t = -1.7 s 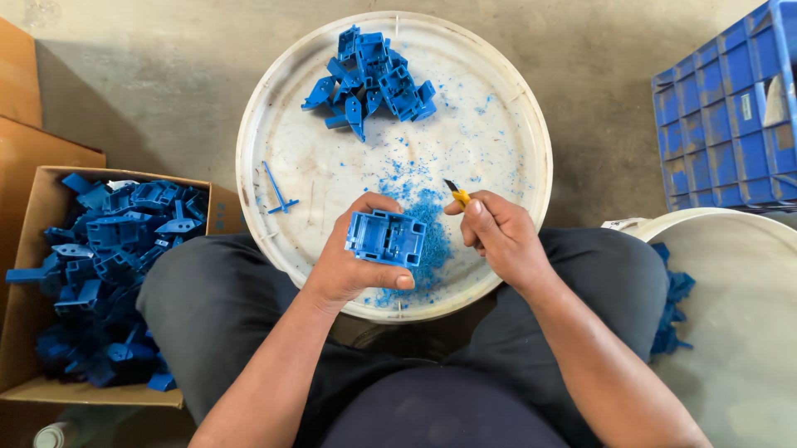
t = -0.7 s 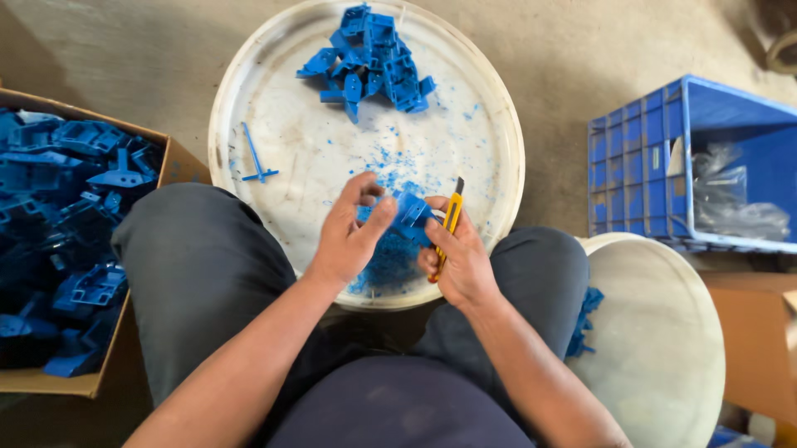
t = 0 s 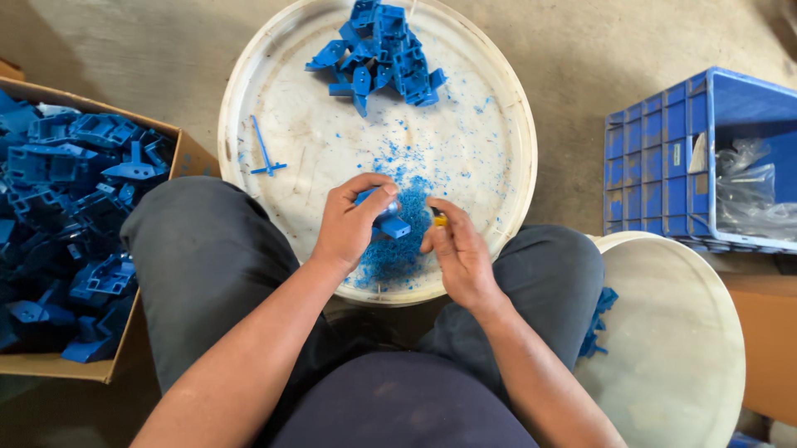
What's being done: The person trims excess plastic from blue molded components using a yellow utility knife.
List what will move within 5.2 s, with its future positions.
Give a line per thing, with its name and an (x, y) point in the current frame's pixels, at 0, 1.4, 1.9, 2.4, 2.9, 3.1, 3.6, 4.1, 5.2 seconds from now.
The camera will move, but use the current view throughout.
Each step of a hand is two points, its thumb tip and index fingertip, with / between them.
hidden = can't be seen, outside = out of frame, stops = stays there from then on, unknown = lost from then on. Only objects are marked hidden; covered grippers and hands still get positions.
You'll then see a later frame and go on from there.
yellow utility knife: (440, 220) (435, 225) (425, 238) (423, 242) (425, 241) (424, 243) (418, 254) (424, 241) (437, 234)
blue molded plastic part: (384, 217) (386, 214) (387, 229) stops
left hand: (393, 187)/(396, 184) (374, 172)/(378, 195) (369, 173)/(382, 205) (369, 174)/(381, 209) (373, 175)/(380, 211) (373, 175)/(380, 213) (369, 173)/(381, 205) (371, 178)/(394, 209) (396, 198)/(404, 199)
right hand: (434, 230)/(430, 203) (430, 232)/(426, 218) (396, 245)/(425, 240) (395, 245)/(427, 248) (395, 245)/(428, 248) (396, 246)/(429, 250) (389, 256)/(425, 265) (393, 248)/(424, 248) (408, 234)/(418, 232)

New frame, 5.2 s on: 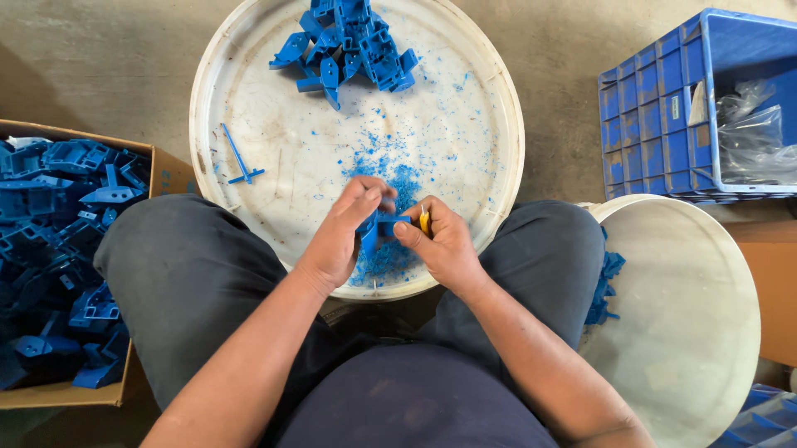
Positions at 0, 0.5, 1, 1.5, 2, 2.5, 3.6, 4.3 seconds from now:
yellow utility knife: (425, 221) (413, 225) (411, 231) (409, 244) (416, 233) (441, 204) (443, 78) (460, 70)
blue molded plastic part: (402, 71) (402, 71) (402, 71) (402, 71) (402, 71) (402, 71) (414, 79) (433, 62)
left hand: (375, 190)/(385, 190) (365, 185)/(360, 197) (370, 183)/(362, 199) (368, 179)/(360, 194) (377, 191)/(376, 201) (53, 166)/(44, 183) (362, 192)/(346, 192) (367, 197)/(348, 192)
right hand: (395, 225)/(405, 222) (380, 248)/(414, 225) (377, 249)/(417, 235) (379, 252)/(421, 255) (398, 245)/(395, 235) (421, 210)/(417, 207) (425, 82)/(434, 73) (451, 73)/(466, 65)

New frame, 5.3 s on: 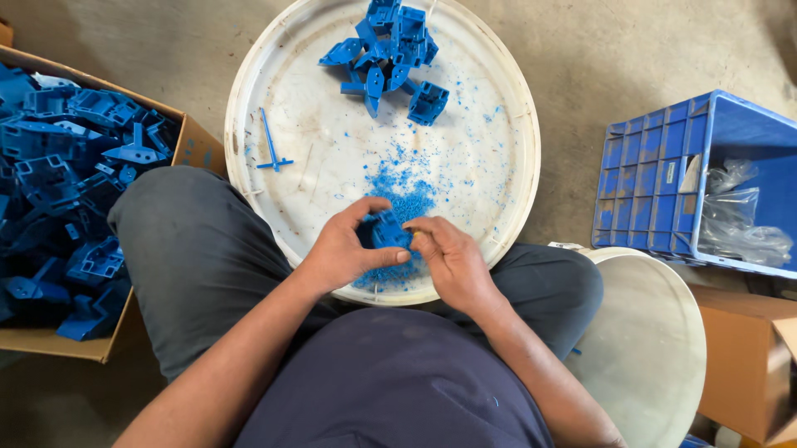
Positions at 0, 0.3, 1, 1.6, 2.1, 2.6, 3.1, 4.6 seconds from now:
yellow utility knife: (420, 233) (410, 234) (408, 233) (407, 241) (405, 248) (401, 257) (402, 260) (418, 230)
blue molded plastic part: (387, 231) (378, 239) (377, 244) (379, 253) (380, 255) (379, 251) (379, 242) (386, 230)
left hand: (404, 257)/(392, 210) (377, 199)/(383, 215) (381, 209)/(383, 207) (382, 212)/(382, 210) (384, 214)/(383, 213) (383, 213)/(381, 211) (377, 206)/(378, 206) (380, 198)/(377, 217)
right hand: (420, 238)/(409, 227) (411, 235)/(400, 227) (368, 276)/(397, 228) (370, 286)/(402, 240) (369, 283)/(407, 248) (367, 281)/(409, 265) (371, 269)/(411, 267) (378, 255)/(415, 233)

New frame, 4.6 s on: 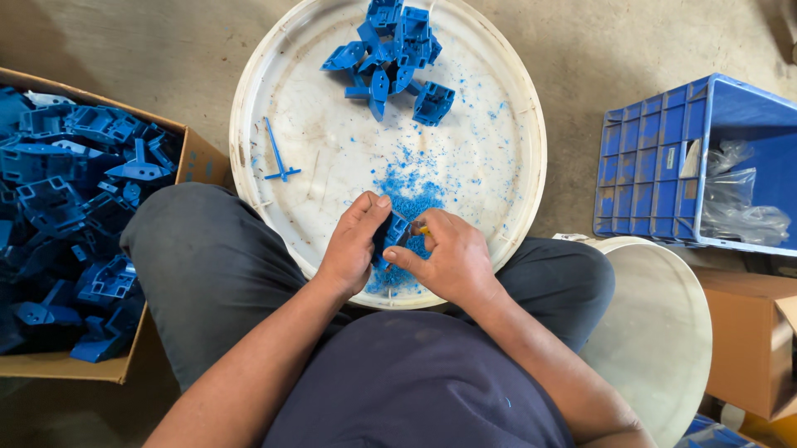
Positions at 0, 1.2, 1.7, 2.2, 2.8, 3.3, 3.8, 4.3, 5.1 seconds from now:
yellow utility knife: (423, 230) (422, 232) (420, 234) (417, 241) (420, 234) (416, 240) (417, 248) (412, 232) (421, 234)
left hand: (383, 200)/(381, 219) (389, 202)/(382, 222) (391, 204)/(383, 224) (392, 202)/(381, 223) (389, 203)/(381, 225) (396, 207)/(387, 226) (367, 195)/(371, 220) (375, 197)/(376, 221) (381, 201)/(377, 211)
right hand: (385, 258)/(420, 233) (385, 257)/(425, 242) (382, 258)/(423, 242) (383, 256)/(425, 248) (381, 257)/(422, 240) (379, 260)/(422, 246) (388, 249)/(412, 254) (385, 248)/(413, 234) (389, 243)/(417, 238)

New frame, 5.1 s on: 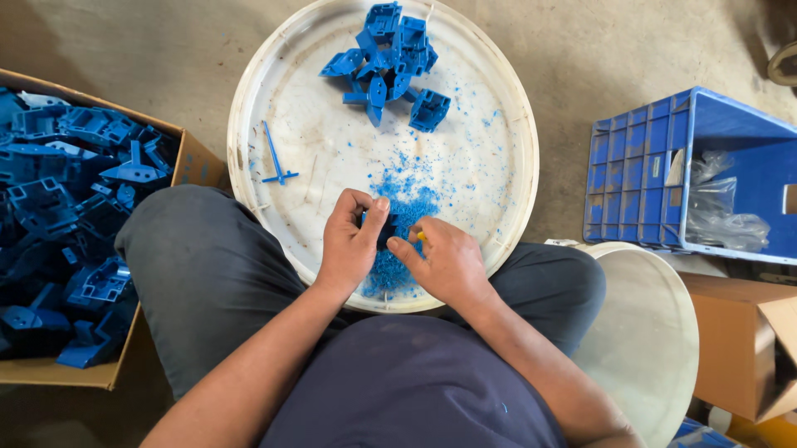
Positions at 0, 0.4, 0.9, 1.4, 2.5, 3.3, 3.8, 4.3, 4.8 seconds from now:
yellow utility knife: (421, 236) (414, 237) (413, 240) (412, 239) (407, 234) (407, 242) stops
blue molded plastic part: (384, 227) (392, 228) (389, 227) (388, 227) (385, 239) stops
left hand: (382, 203)/(378, 214) (384, 224)/(379, 214) (386, 226)/(382, 215) (386, 222)/(378, 212) (384, 201)/(385, 225) (392, 205)/(385, 230) (388, 201)/(383, 227) stops
right hand: (389, 245)/(416, 241) (383, 248)/(414, 240) (384, 245)/(417, 249) (385, 240)/(414, 243) (371, 284)/(406, 236) (376, 279)/(408, 244) (374, 275)/(405, 250) stops

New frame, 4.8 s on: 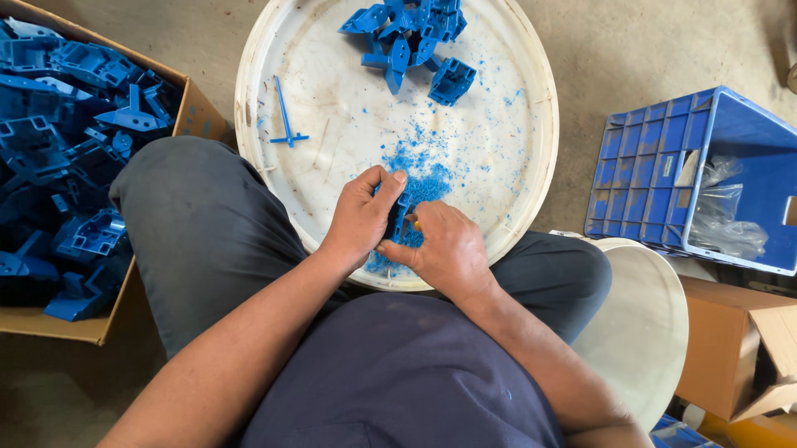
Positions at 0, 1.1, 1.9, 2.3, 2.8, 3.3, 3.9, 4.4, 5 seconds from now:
yellow utility knife: (416, 224) (418, 233) (422, 224) (441, 203) (438, 192) (432, 221) (418, 211) stops
blue molded plastic part: (397, 218) (392, 203) (393, 198) (391, 193) (393, 212) (389, 202) stops
left hand: (402, 174)/(395, 201) (377, 162)/(379, 175) (374, 169)/(377, 170) (375, 159)/(380, 162) (392, 168)/(388, 191) (381, 158)/(380, 182) (393, 165)/(384, 177) (393, 165)/(385, 179) (396, 167)/(384, 184)
right hand: (380, 250)/(416, 226) (385, 232)/(419, 239) (394, 219)/(420, 232) (436, 198)/(424, 209) (412, 184)/(423, 190) (411, 223)/(417, 219) (385, 230)/(414, 214) stops

